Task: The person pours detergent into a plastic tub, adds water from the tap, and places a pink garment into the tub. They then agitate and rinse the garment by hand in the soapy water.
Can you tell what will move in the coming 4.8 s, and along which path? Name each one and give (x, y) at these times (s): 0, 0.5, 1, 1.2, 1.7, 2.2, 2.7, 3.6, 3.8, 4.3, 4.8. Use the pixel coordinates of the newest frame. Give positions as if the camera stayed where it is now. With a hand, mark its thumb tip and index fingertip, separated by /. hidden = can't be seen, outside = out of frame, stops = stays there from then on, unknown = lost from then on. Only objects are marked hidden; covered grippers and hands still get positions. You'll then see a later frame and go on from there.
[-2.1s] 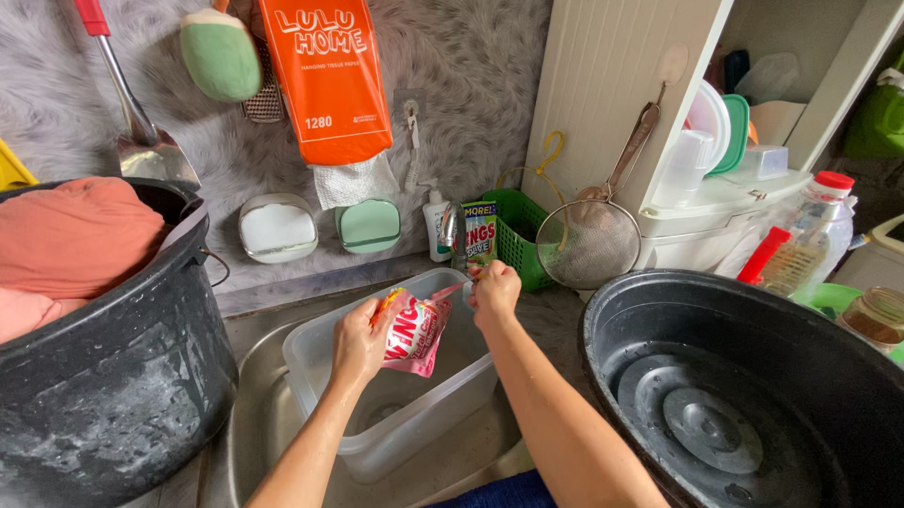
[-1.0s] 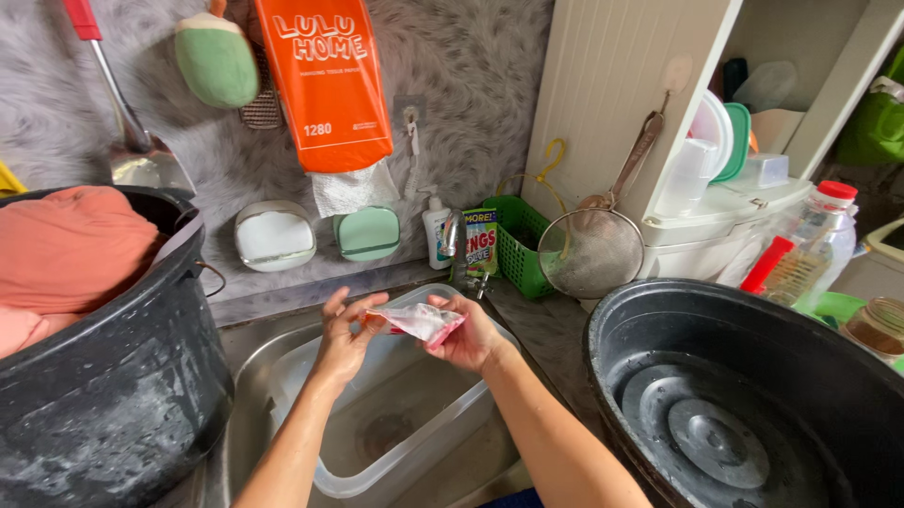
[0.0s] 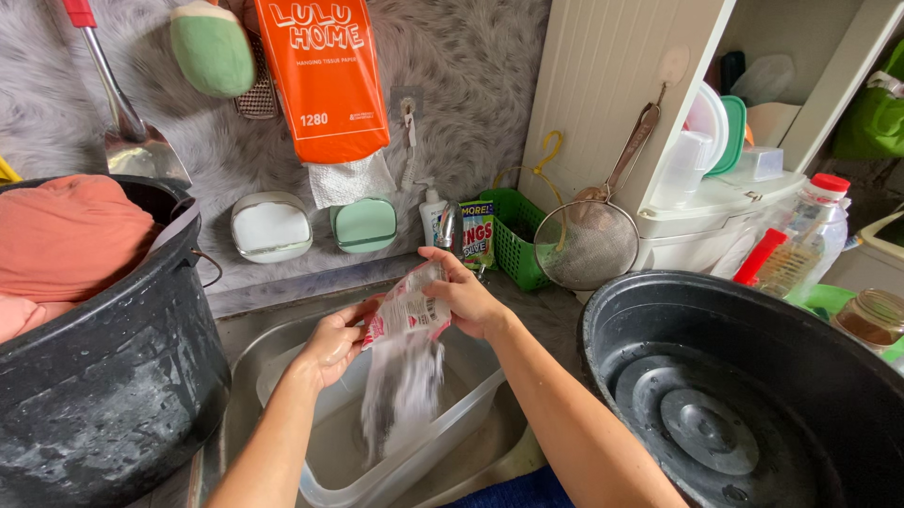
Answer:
pink Wings detergent sachet: (410, 308) (407, 304) (406, 307) (411, 318) (418, 307) (485, 297) (504, 264) (512, 265) stops
clear plastic tub: (384, 412) (384, 412) (384, 412) (384, 412) (384, 412) (375, 379) (362, 389) (362, 389) (362, 389) (371, 390) (377, 380)
left hand: (369, 330)/(380, 303) (364, 325)/(368, 294) (362, 323)/(372, 296) (365, 317)/(375, 317) (367, 306)/(373, 316) (421, 304)/(423, 306) (392, 322)/(390, 314) (385, 336)/(384, 327) (372, 330)/(368, 308) (364, 324)/(363, 302) (440, 299)/(450, 294)
right hand: (428, 293)/(421, 254) (425, 293)/(414, 256) (434, 298)/(425, 265) (439, 288)/(429, 296) (433, 302)/(449, 292) (500, 281)/(500, 285) (511, 253)/(514, 239) (472, 272)/(474, 274) (471, 280)/(473, 278) (426, 296)/(425, 296) (431, 277)/(427, 276)

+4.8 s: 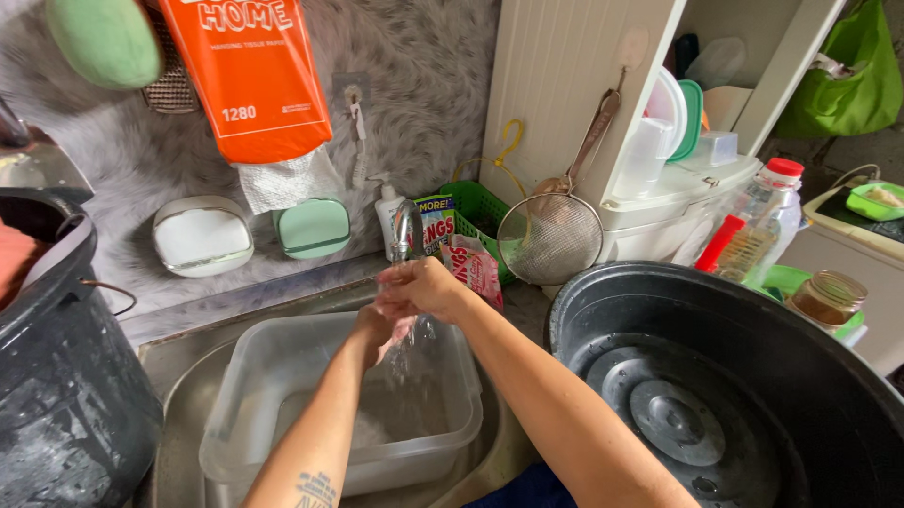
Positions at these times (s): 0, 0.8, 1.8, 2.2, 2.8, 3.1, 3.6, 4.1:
pink Wings detergent sachet: (476, 270) (442, 261) (472, 285) (478, 289) (468, 305) (487, 331) (492, 292) (471, 268)
left hand: (400, 307)/(411, 301) (406, 260)/(394, 290) (433, 346)/(422, 335) (474, 336)/(480, 329) (468, 344)/(478, 331) (462, 360)/(457, 351) (405, 395)/(386, 357) (334, 483)/(365, 467)
right hand: (387, 287)/(382, 286) (453, 261)/(457, 256) (497, 241)/(472, 238) (471, 246)/(454, 218) (445, 251)/(423, 226) (518, 302)/(484, 281) (490, 288)/(511, 273) (479, 252)/(479, 248)

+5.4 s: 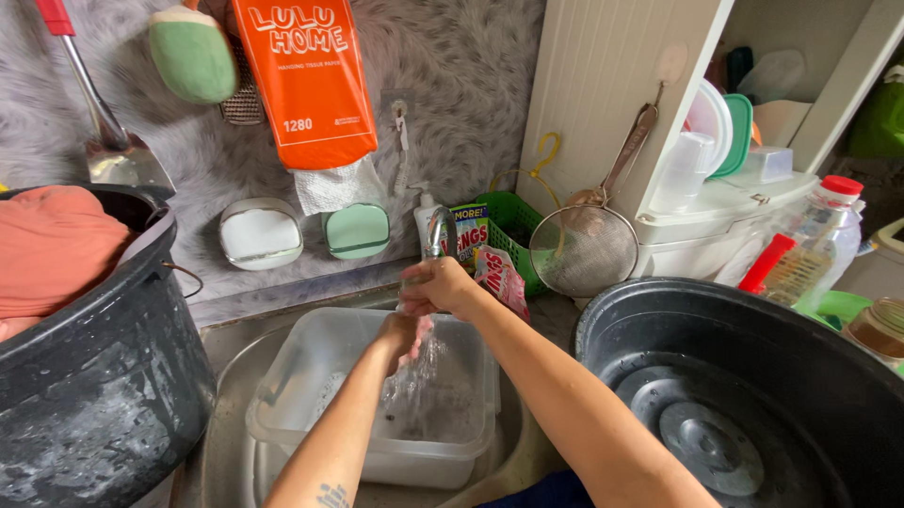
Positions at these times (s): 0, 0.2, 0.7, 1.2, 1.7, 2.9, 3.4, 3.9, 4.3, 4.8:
wide black basin: (737, 399) (737, 399) (737, 399) (737, 399) (737, 399) (488, 374) (396, 401) outside outside outside
left hand: (421, 316)/(426, 329) (425, 323)/(422, 333) (428, 327)/(426, 337) (421, 320)/(417, 322) (533, 317)/(525, 329) outside/(330, 487) outside outside outside outside
right hand: (401, 284)/(402, 286) (407, 282)/(412, 290) (421, 294)/(422, 293) (430, 303)/(431, 304) (526, 311)/(513, 298) (768, 416)/(784, 392) (689, 407)/(606, 409) outside outside (99, 310)/(156, 278)

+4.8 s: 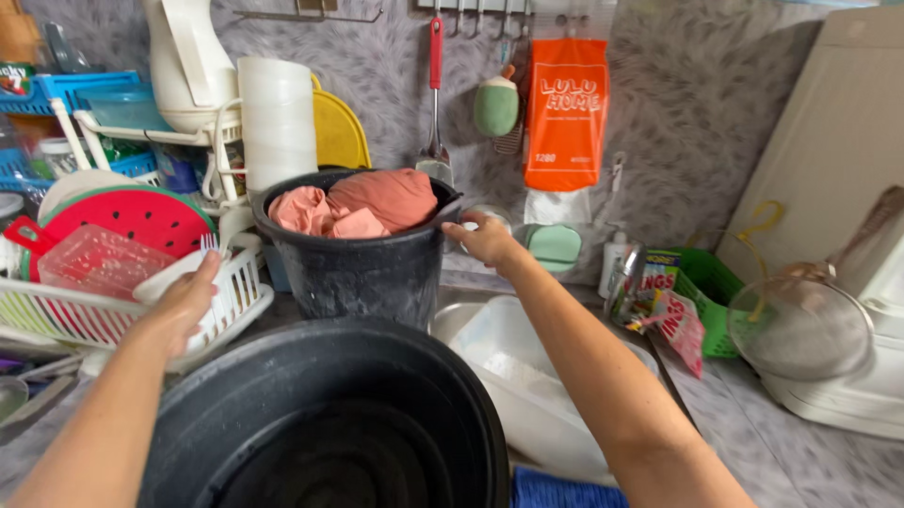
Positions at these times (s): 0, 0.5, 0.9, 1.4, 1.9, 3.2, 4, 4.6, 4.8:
dark salmon garment: (383, 198) (383, 198) (381, 195) (381, 186) (375, 127) (382, 368) stops
light peach-pink garment: (325, 216) (325, 216) (325, 216) (325, 216) (325, 216) (341, 217) (383, 151) (482, 84) (518, 109)
left hand: (210, 259)/(208, 278) (276, 223)/(272, 227) (311, 199)/(293, 176) (352, 187)/(335, 161) (351, 146)/(278, 93) (339, 232)/(306, 162) (388, 132)/(391, 127) (460, 175)/(470, 181) (482, 183)/(492, 191)
right hand: (445, 229)/(460, 222) (401, 203)/(414, 151) (381, 199)/(395, 148) (405, 201)/(414, 158) (394, 90)/(405, 57) (359, 245)/(358, 237) (378, 180)/(383, 149) (493, 56)/(504, 36) (522, 102)/(539, 69)

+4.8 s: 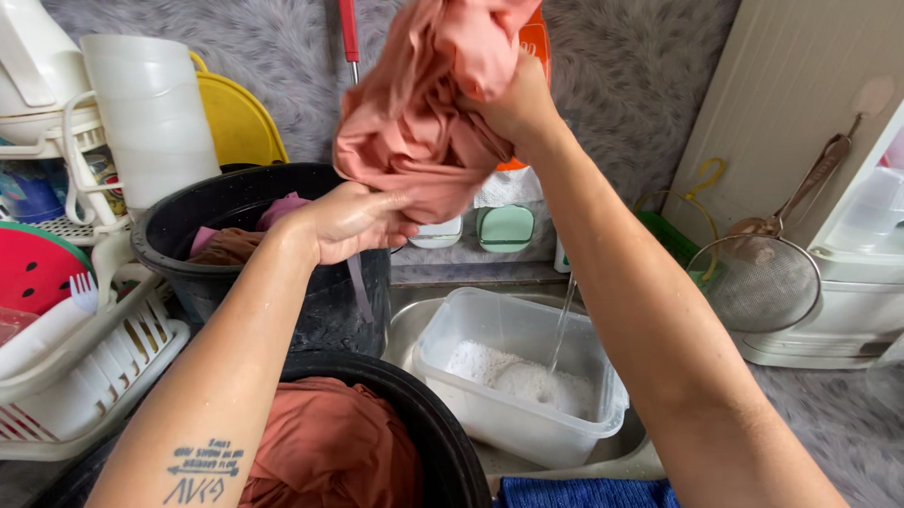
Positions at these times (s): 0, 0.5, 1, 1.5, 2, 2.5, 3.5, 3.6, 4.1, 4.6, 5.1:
light peach-pink garment: (428, 113) (502, 325) (464, 364) stops
peach-pink garment with grey strap: (229, 247) (229, 247) (275, 240) (276, 230) (281, 150) (452, 75) (484, 346) stops
left hand: (413, 191)/(428, 198) (263, 207)/(243, 180) (269, 275)/(253, 245) (261, 253)/(248, 240) (212, 151)/(180, 125) (275, 165)/(240, 144) (280, 196)/(273, 189) (280, 198)/(273, 191) (244, 182)/(238, 168) (200, 221)/(202, 213) (157, 216)/(141, 213)
right hand: (452, 95)/(469, 56) (495, 282)/(496, 255) (320, 261)/(298, 221) (306, 269)/(292, 220) (298, 161)/(308, 121) outside/(462, 5) (406, 405)/(432, 389) (427, 364)/(452, 356) (389, 252)/(395, 236) (360, 224)/(390, 227) (379, 200)/(408, 224)

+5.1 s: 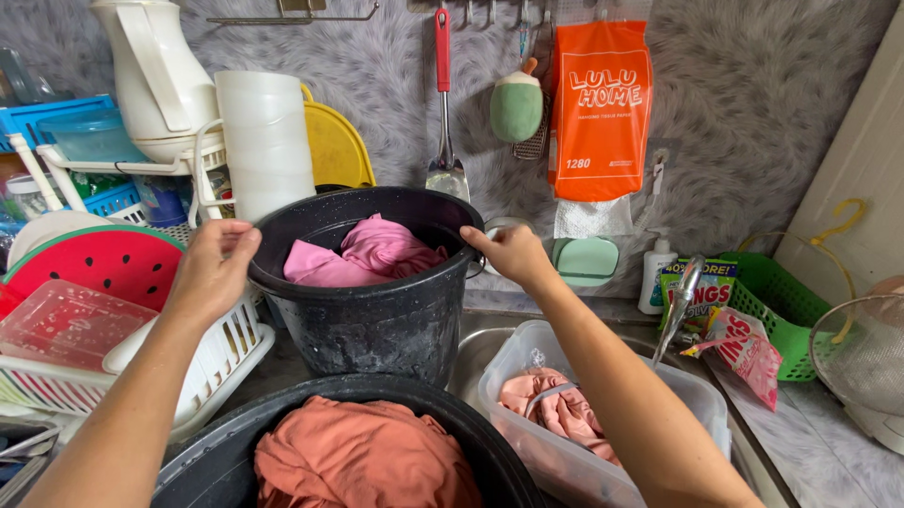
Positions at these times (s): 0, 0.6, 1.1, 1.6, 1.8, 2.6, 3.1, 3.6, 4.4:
wide black basin: (346, 452) (346, 452) (346, 452) (346, 452) (346, 452) (346, 452) outside (388, 412) (370, 383)
black bucket: (367, 289) (361, 282) (405, 225) (724, 379) (877, 464) outside stops
dark salmon garment: (364, 454) (364, 454) (364, 454) (364, 454) (364, 454) (364, 454) (505, 480) (459, 376) (413, 339)
left hand: (256, 232)/(242, 228) (270, 256)/(267, 248) (282, 154)/(281, 154) (641, 182)/(644, 199) (845, 294)/(830, 296) (801, 453)/(772, 385) (440, 417)/(429, 359) (397, 406)/(391, 362) (563, 454)/(561, 439)
right hand: (463, 225)/(489, 250) (454, 232)/(456, 230) (559, 152)/(558, 159) outside outside outside/(898, 431) outside (488, 496)/(487, 466) outside/(629, 476)

